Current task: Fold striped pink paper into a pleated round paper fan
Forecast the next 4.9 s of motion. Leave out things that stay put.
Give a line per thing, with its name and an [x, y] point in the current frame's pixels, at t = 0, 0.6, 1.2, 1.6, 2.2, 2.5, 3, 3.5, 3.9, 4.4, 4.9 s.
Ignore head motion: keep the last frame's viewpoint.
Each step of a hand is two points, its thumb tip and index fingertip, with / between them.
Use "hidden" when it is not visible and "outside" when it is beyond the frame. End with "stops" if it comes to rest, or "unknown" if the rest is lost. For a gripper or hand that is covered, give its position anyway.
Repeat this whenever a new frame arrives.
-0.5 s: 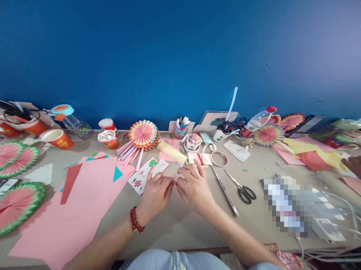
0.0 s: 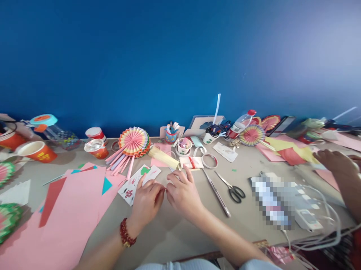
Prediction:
pleated striped pink paper: hidden [170, 186] [170, 190] [163, 191] [163, 196] [165, 198] [165, 198] [165, 198] [165, 198] [164, 197] [160, 188]
white card wound with red thread: [191, 162] [191, 162] [191, 162] [191, 162] [191, 162] [192, 163] [195, 166] [190, 168] [194, 164] [194, 164] [186, 186]
left hand: [161, 189]/[164, 193] [161, 185]/[160, 192] [158, 188]/[161, 189] [162, 188]/[163, 193] [165, 195]/[167, 196] stops
right hand: [168, 188]/[169, 191] [192, 175]/[188, 170] [173, 206]/[178, 170] [191, 184]/[187, 175] [196, 169]/[192, 158] [196, 166]/[192, 159] [197, 159]/[195, 161] [191, 165]/[189, 164] [199, 151]/[199, 153] [224, 128]/[222, 126] [186, 181]/[185, 181]

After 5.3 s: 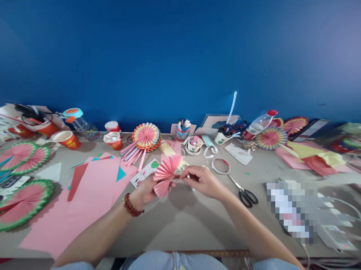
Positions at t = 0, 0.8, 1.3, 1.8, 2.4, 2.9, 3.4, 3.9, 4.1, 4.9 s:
pleated striped pink paper: [167, 174] [166, 170] [168, 169] [171, 170] [175, 192] [161, 158] [163, 157] [174, 161] [174, 163] [176, 184]
white card wound with red thread: [192, 184] [192, 184] [192, 184] [185, 193] [182, 175] [178, 198] stops
left hand: [171, 175]/[175, 173] [168, 171]/[166, 172] [166, 168]/[162, 173] [167, 168]/[164, 175] [168, 179]/[169, 186] [164, 161]/[165, 163] [163, 160]/[164, 162] [165, 161]/[164, 167] [165, 161]/[165, 167] [167, 174]/[166, 180]
right hand: [187, 179]/[183, 181] [187, 180]/[186, 182] [177, 177]/[179, 180] [176, 172]/[178, 174] [182, 161]/[184, 164] [180, 172]/[177, 176] [177, 174]/[174, 178] [176, 177]/[175, 181] [175, 177]/[174, 181] [179, 160]/[180, 163]

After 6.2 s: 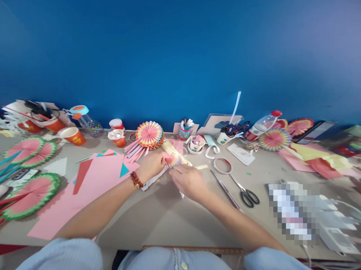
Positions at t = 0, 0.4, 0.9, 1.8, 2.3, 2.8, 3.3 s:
pleated striped pink paper: [171, 160] [172, 172] [178, 188] [167, 158] [173, 175] [160, 156] [170, 160]
left hand: [162, 158]/[163, 162] [162, 165]/[162, 167] [172, 175]/[172, 181] [163, 159]/[161, 164] [165, 167]/[164, 172] [163, 157]/[164, 159] [162, 160]/[162, 165]
right hand: [175, 174]/[175, 178] [179, 166]/[178, 169] [180, 161]/[182, 165] [173, 177]/[173, 180] [180, 158]/[179, 161] [177, 169]/[177, 174] [172, 177]/[171, 181]

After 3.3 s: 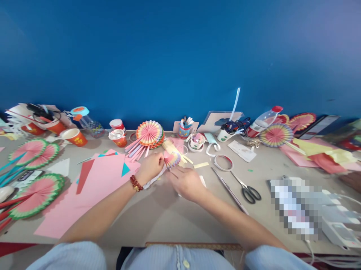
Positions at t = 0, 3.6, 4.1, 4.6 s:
pleated striped pink paper: [170, 159] [173, 182] stops
left hand: [162, 159]/[162, 164] [179, 185]/[177, 186] [181, 185]/[179, 186] [183, 183]/[179, 186]
right hand: [173, 175]/[172, 179] [186, 185]/[183, 182] stops

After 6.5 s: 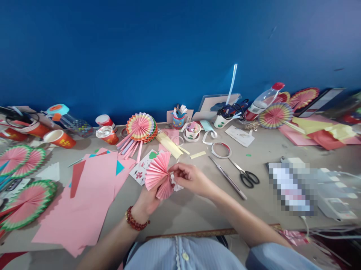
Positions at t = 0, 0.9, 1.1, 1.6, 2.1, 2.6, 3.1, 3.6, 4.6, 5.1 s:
pleated striped pink paper: [160, 175] [162, 186] [162, 185] [165, 186] [163, 190] [161, 191] [163, 196] [164, 196] [167, 199] [167, 198]
left hand: [168, 175]/[167, 172] [169, 186]/[170, 187] [169, 185]/[171, 186] [154, 189]/[153, 182] [161, 188]/[162, 189] [160, 189]/[162, 190] [162, 190]/[164, 193] [164, 183]/[162, 191] [168, 185]/[166, 194] [169, 184]/[165, 193]
right hand: [176, 179]/[170, 174] [174, 182]/[173, 184] [174, 181]/[172, 182] [171, 181]/[169, 181] [167, 186]/[167, 190] [164, 187]/[168, 192] [166, 187]/[167, 189] [172, 172]/[170, 174] [172, 168]/[164, 163] [175, 182]/[171, 185]

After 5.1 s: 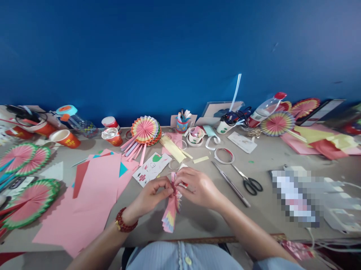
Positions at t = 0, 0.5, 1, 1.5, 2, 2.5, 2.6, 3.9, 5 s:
pleated striped pink paper: [172, 202] [172, 200] [174, 198] [172, 199] [174, 198] [172, 195] [172, 194] [170, 192] [170, 192]
left hand: [174, 188]/[170, 197] [173, 188]/[169, 196] [173, 190]/[170, 194] [169, 191]/[173, 192] [168, 191]/[173, 191] [167, 184]/[169, 188] [166, 183]/[168, 188] [167, 188]/[164, 192] [171, 188]/[172, 191]
right hand: [179, 186]/[176, 188] [178, 190]/[174, 189] [178, 192]/[175, 193] [178, 189]/[174, 193] [176, 190]/[179, 193] [177, 185]/[180, 190] [177, 185]/[180, 190] [179, 189]/[181, 194] [175, 188]/[178, 192]

